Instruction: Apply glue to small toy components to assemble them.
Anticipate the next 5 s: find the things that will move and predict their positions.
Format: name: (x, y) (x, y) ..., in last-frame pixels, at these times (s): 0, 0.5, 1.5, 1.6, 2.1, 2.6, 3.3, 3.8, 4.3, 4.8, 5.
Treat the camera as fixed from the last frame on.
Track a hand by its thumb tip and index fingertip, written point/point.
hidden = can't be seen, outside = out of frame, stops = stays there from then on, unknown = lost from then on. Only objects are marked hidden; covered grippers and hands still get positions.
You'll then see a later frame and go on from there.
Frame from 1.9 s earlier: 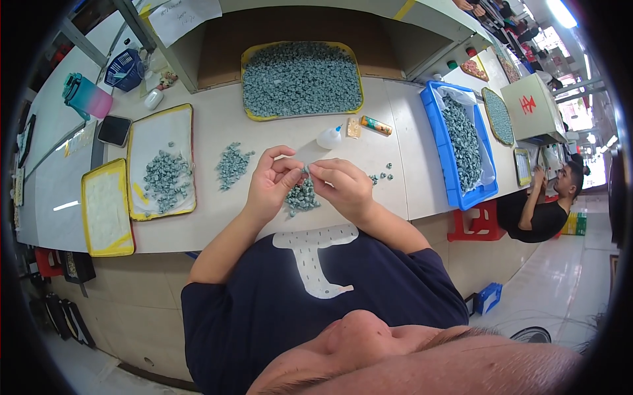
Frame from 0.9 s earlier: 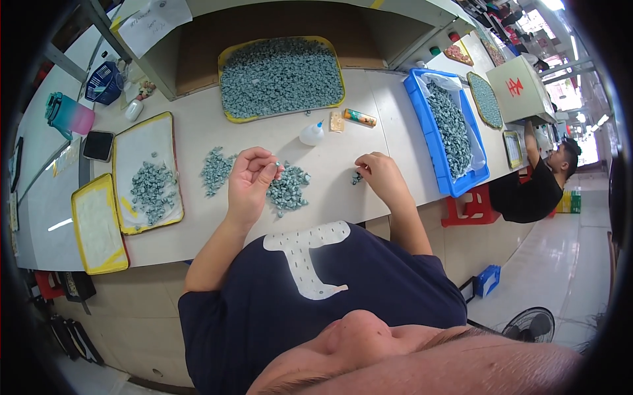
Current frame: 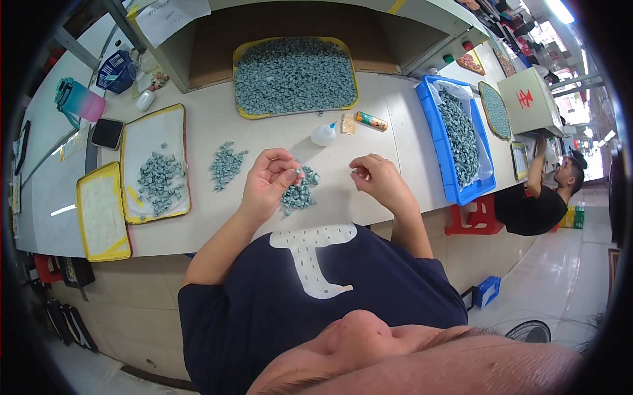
small teal toy component: (298, 171) (295, 178) (290, 172) (286, 171) (276, 174) (279, 174) (279, 171) (283, 168) (296, 173) hidden hidden
small teal toy piece: (354, 172) (301, 170) (292, 172) (289, 171) (278, 174) (282, 173) (282, 171) (285, 167) (298, 173) hidden hidden
left hand: (290, 171)/(287, 156) (288, 179)/(286, 158) (284, 177)/(273, 146) (281, 176)/(269, 146) (274, 180)/(258, 151) (274, 179)/(266, 168) (273, 177)/(270, 175) (271, 169)/(273, 169) (280, 172)/(279, 173) (267, 168)/(264, 156) (226, 154)/(223, 144)
right hand: (355, 175)/(353, 168) (310, 177)/(306, 167) (301, 181)/(295, 171) (298, 181)/(292, 171) (284, 185)/(279, 174) (291, 179)/(287, 170) (291, 177)/(286, 171) (293, 172)/(288, 165) (307, 175)/(302, 168) (327, 124)/(317, 117) (334, 127)/(318, 119)

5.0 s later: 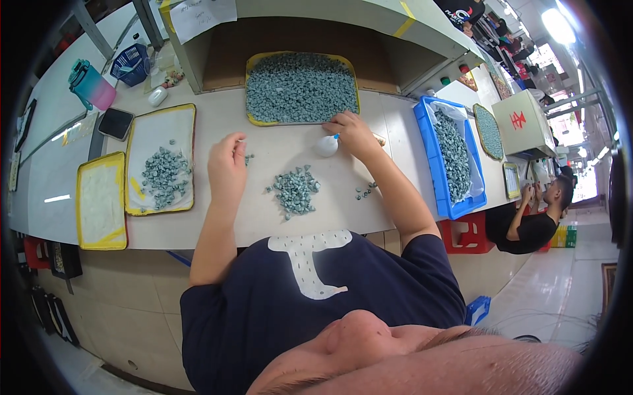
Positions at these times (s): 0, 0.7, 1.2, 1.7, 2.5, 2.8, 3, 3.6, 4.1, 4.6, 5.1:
white glue bottle with blue nozzle: (327, 146) (327, 146) (332, 143) (332, 159) (323, 160) (322, 159) (328, 157) (325, 153) stops
small teal toy component: hidden hidden (278, 153) (287, 156) (279, 157) (281, 157) (282, 158) (305, 160) (306, 161) (310, 170) (305, 165)
small teal toy piece: hidden hidden hidden hidden hidden hidden hidden hidden (367, 173) (333, 161) (309, 164)
left hand: (245, 146)/(242, 138) (255, 159)/(256, 153) (274, 154)/(274, 152) (281, 152)/(284, 157) (273, 150)/(280, 156) unknown
right hand: (339, 134)/(326, 126) (362, 181)/(361, 172) (329, 150)/(333, 135) (327, 168)/(331, 146) (320, 165)/(317, 146) (321, 164)/(316, 147) (325, 163)/(324, 144) (331, 159)/(335, 139) (366, 176)/(366, 170) (337, 166)/(334, 157) (311, 171)/(314, 161)

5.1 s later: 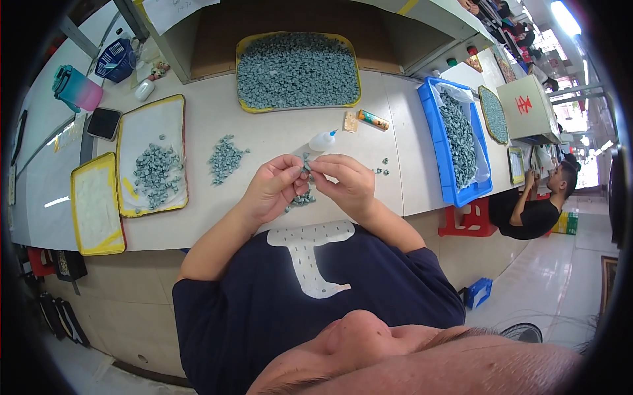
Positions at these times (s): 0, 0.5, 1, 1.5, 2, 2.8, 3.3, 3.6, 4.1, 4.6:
white glue bottle with blue nozzle: (321, 141) (321, 141) (321, 141) (321, 141) (321, 141) (321, 141) (347, 149) (351, 158) (347, 155) (345, 156)
small teal toy component: hidden hidden hidden hidden hidden hidden (291, 164) (312, 164) (302, 163) (300, 164)
left hand: (295, 167)/(300, 166) (292, 168)/(294, 165) (292, 173)/(292, 165) (294, 173)/(295, 165) (299, 174)/(299, 167) (257, 160)/(255, 153) (286, 162)/(285, 157) (305, 168)/(306, 160) (295, 168)/(291, 149) (294, 170)/(294, 152)
right hand: (311, 174)/(315, 163) (306, 181)/(307, 169) (305, 172)/(309, 166) (311, 171)/(312, 164) (313, 173)/(315, 166) (333, 156)/(339, 145) (345, 163)/(353, 141) (348, 173)/(352, 148) (355, 165)/(349, 145) (355, 162)/(343, 146)

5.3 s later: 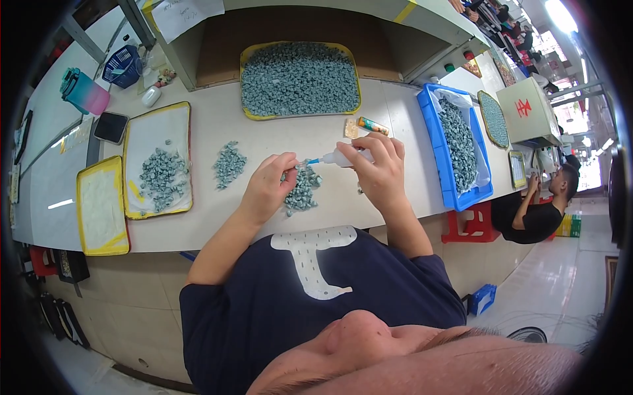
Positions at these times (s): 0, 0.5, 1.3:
small teal toy component: (299, 165) (311, 164) (318, 171)
left hand: (292, 173)/(293, 155) (304, 171)/(300, 157) (310, 176)/(307, 158)
right hand: (352, 161)/(343, 145) (348, 161)/(356, 141) (346, 184)/(344, 175)

